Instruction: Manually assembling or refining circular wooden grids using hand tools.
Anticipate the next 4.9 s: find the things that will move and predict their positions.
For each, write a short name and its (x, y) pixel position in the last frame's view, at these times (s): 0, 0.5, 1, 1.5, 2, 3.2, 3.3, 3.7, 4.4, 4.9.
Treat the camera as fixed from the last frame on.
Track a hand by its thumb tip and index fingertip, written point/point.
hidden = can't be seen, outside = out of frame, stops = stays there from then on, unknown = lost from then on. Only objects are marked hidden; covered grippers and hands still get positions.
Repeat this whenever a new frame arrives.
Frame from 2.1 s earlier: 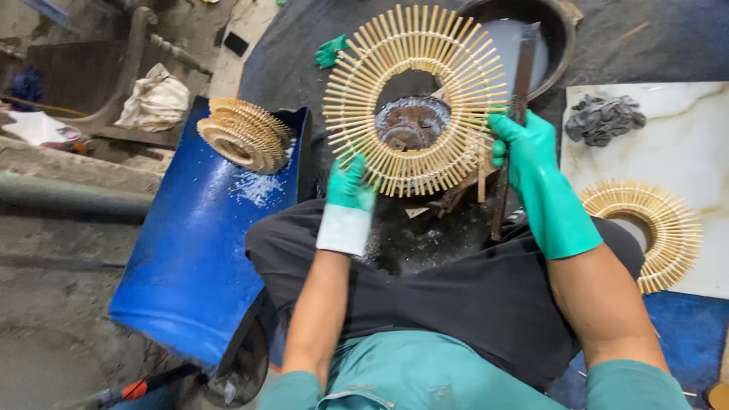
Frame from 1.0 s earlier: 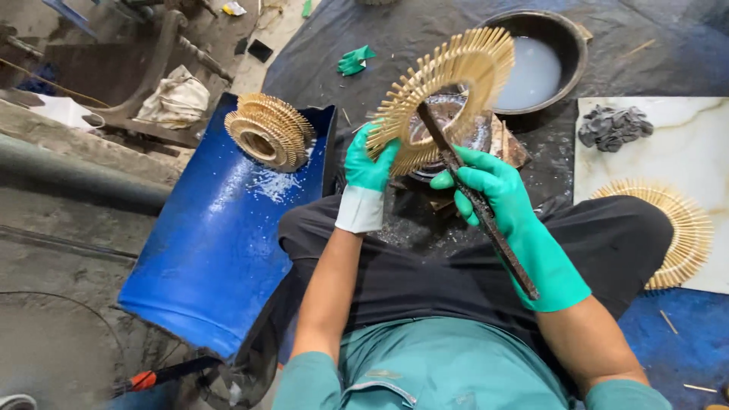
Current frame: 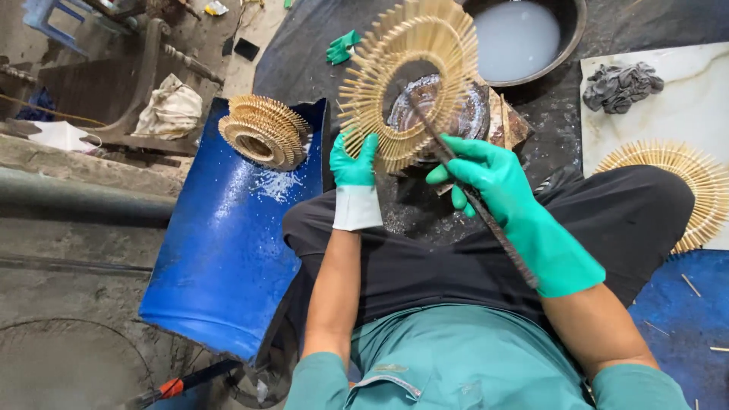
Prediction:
spoked bamboo ring: (410, 85) (411, 87) (415, 93) (430, 84) (422, 89) (434, 90) (427, 89) (418, 98) (402, 97) (433, 138)
long dark metal blade: (470, 189) (490, 218) (473, 197) (472, 199) (474, 192) (473, 201) (475, 195) (484, 207) (525, 149) (512, 143)
left hand: (374, 137)/(362, 125) (371, 133)/(359, 118) (375, 136)/(363, 123) (385, 138)/(372, 119) (377, 137)/(366, 125) (383, 138)/(371, 122) (392, 144)/(377, 126) (374, 144)/(363, 131) (364, 147)/(353, 138) (418, 206)/(419, 175)
right hand: (452, 165)/(441, 140) (453, 183)/(438, 160) (456, 168)/(445, 144) (455, 179)/(438, 154) (459, 173)/(449, 150) (455, 178)/(439, 158) (458, 173)/(441, 153) (459, 185)/(443, 164) (526, 128)/(511, 114) (492, 138)/(494, 144)

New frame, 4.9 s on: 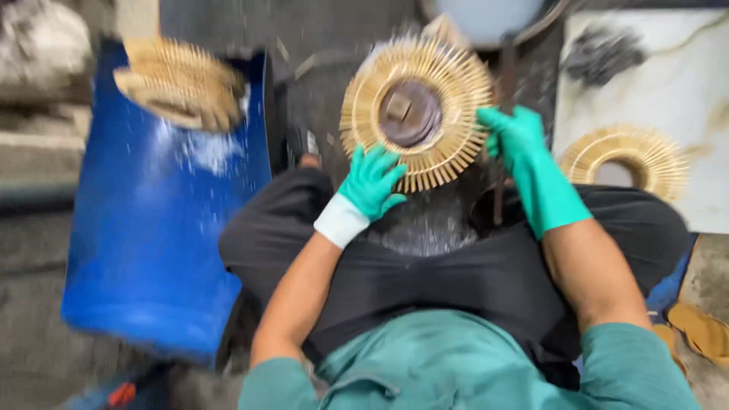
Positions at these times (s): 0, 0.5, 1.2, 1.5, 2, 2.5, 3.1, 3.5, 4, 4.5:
spoked bamboo ring: (416, 113) (402, 117) (401, 112) (399, 117) (398, 109) (397, 114) (398, 116) (400, 117) (401, 118) (403, 102)
long dark metal blade: (505, 120) (478, 99) (476, 86) (469, 81) (535, 96) (531, 159) (526, 172) (518, 178) (511, 168) (509, 149)
round brown disc with square hub: (408, 112) (408, 112) (408, 112) (408, 112) (395, 85) (395, 94) (396, 94) (400, 94) (405, 98) (409, 85)
left hand: (399, 197)/(402, 166) (353, 147)/(338, 131) (355, 148)/(321, 121) (418, 160)/(416, 105) (404, 145)/(408, 96) (401, 151)/(395, 91) (398, 154)/(401, 96) (399, 152)/(404, 97) (388, 154)/(409, 103) (414, 132)/(402, 79)
right hand: (483, 113)/(484, 118) (452, 107)/(458, 108) (447, 100)/(455, 99) (447, 109)/(455, 108) (512, 92)/(516, 91) (475, 133)/(470, 114) (470, 151)/(467, 142) (465, 155)/(466, 144) (479, 146)/(480, 140) (516, 148)/(524, 126)

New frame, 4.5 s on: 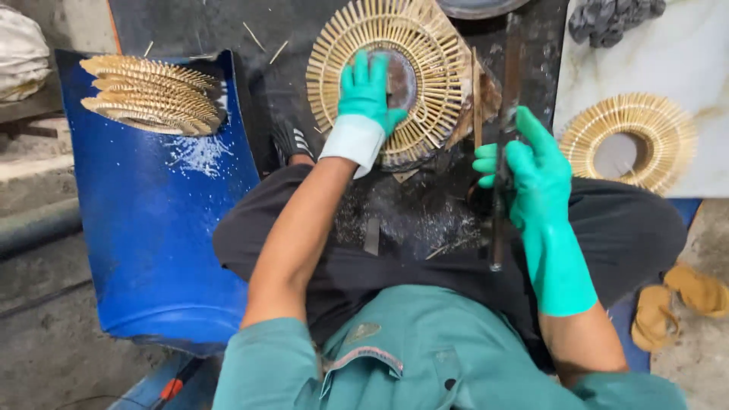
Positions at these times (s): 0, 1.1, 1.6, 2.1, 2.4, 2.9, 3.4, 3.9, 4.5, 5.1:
long dark metal blade: (505, 142) (479, 176) (484, 184) (480, 187) (481, 190) (557, 192) (527, 180) (525, 180) (515, 189) (517, 149)
round brown disc with square hub: (385, 83) (384, 78) (384, 82) (385, 82) (384, 86) (393, 85) (390, 91) (387, 93) (377, 97) (372, 94)
left hand: (401, 115)/(381, 55) (396, 109)/(376, 50) (394, 114)/(383, 54) (401, 110)/(404, 64) (405, 109)/(408, 80) (405, 120)/(382, 73) (395, 129)/(383, 77) (396, 133)/(384, 81) (392, 131)/(381, 79) (391, 125)/(367, 72)
right hand: (512, 145)/(521, 112) (480, 158)/(476, 140) (481, 162)/(472, 147) (481, 167)/(481, 149) (483, 170)/(479, 155) (498, 154)/(498, 131) (466, 148)/(462, 138) (463, 152)/(459, 142) (458, 165)/(455, 148) (523, 119)/(507, 113)

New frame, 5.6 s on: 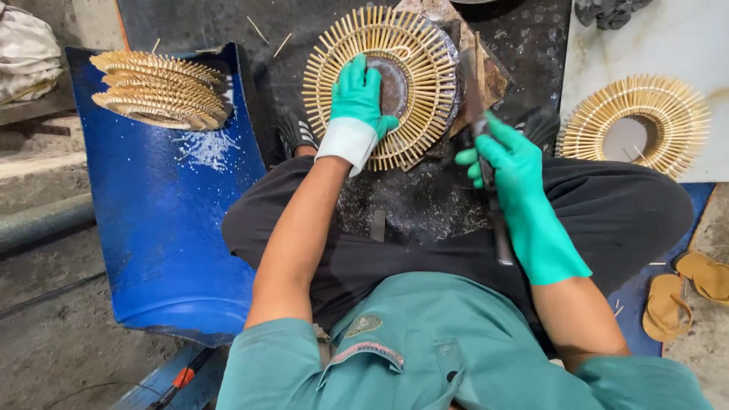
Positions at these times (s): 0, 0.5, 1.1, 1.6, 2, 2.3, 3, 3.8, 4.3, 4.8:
spoked bamboo ring: (380, 88) (380, 92) (393, 108) (388, 112) (391, 109) (392, 105) (391, 110) (404, 108) (403, 104) (403, 99)
long dark metal blade: (485, 157) (474, 150) (478, 100) (443, 118) stops
round brown disc with square hub: (377, 90) (377, 94) (390, 115) (384, 119) (388, 117) (388, 110) (388, 117) (404, 112) (400, 108) (401, 104)
left hand: (394, 125)/(373, 69) (398, 126)/(374, 74) (339, 129)/(335, 108) (375, 138)/(345, 104) (382, 141)/(349, 111) (345, 129)/(336, 118) (376, 73)/(358, 78) (378, 114)/(364, 84) (355, 119)/(348, 94) (371, 122)/(357, 93)
right hand: (480, 139)/(481, 115) (472, 138)/(472, 120) (480, 102)/(499, 66) (394, 81)/(420, 74) (375, 76)/(402, 75) (433, 12)/(447, 10) (407, 77)/(431, 89) (399, 63)/(438, 67) (432, 9)/(453, 27) (394, 60)/(424, 56)

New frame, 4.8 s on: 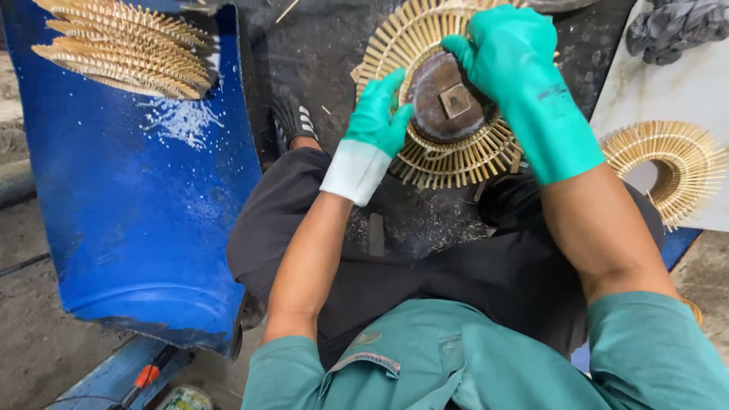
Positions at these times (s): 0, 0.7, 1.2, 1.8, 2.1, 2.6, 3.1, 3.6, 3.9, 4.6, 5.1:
spoked bamboo ring: (450, 91) (435, 88) (423, 94) (421, 99) (432, 97) (421, 102) (415, 90) (387, 50) (386, 86) (392, 88) (392, 84)
round brown disc with square hub: (450, 97) (433, 90) (420, 98) (421, 105) (429, 100) (419, 105) (395, 91) stops
left hand: (406, 110)/(397, 74) (377, 94)/(375, 64) (388, 95)/(373, 52) (384, 100)/(381, 62) (368, 93)/(372, 76) (374, 96)/(366, 59) (429, 179)/(433, 133) (308, 102)/(324, 58) (294, 122)/(277, 88) (349, 111)/(323, 75) (405, 136)/(415, 46)
right hand: (451, 45)/(486, 46) outside/(539, 23) (465, 65)/(488, 80) (450, 47)/(477, 59) (514, 18)/(517, 38) (467, 69)/(489, 83) (526, 20)/(533, 33) (545, 51)/(568, 28) (496, 75)/(490, 67) (463, 70)/(473, 78) (461, 73)/(475, 80)

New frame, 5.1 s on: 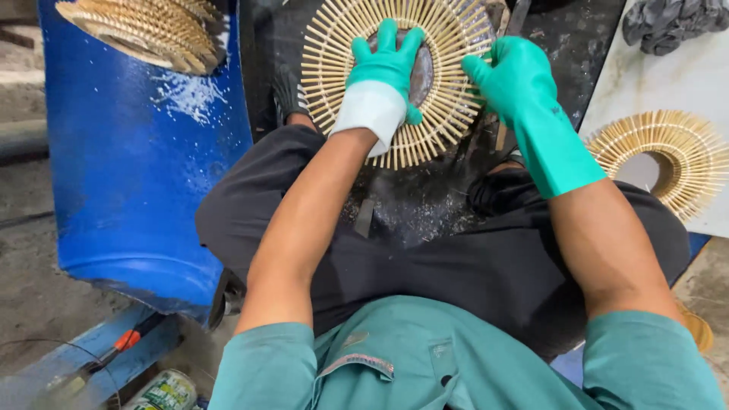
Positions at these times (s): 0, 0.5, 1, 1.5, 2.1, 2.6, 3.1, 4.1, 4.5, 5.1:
spoked bamboo ring: (396, 71) (396, 63) (399, 52) (395, 46) (379, 46) (429, 70) (415, 69) (420, 71) (419, 71) (426, 66)
long dark metal blade: (496, 80) (496, 80) (496, 80) (496, 80) (496, 80) (496, 80) (498, 80) (527, 94) (659, 105) (516, 220)
round brown disc with square hub: (396, 71) (392, 67) (393, 53) (384, 48) (385, 65) (425, 74) (410, 73) (413, 75) (414, 72) (421, 64)
left hand: (407, 124)/(420, 32) (384, 125)/(431, 43) (406, 83)/(397, 22) (391, 64)/(379, 32) (279, 48)/(328, 33) (354, 71)/(347, 68) (425, 109)/(394, 44) (424, 116)/(412, 42) (434, 112)/(423, 38) (440, 109)/(430, 32)
right hand: (466, 61)/(480, 70) (487, 71)/(511, 73) (520, 39)/(543, 41) (538, 36)/(555, 37) (553, 28)/(511, 36) (515, 45)/(511, 50) (486, 106)/(519, 87) (529, 92)/(512, 95) (610, 103)/(609, 83) (513, 171)/(506, 149)

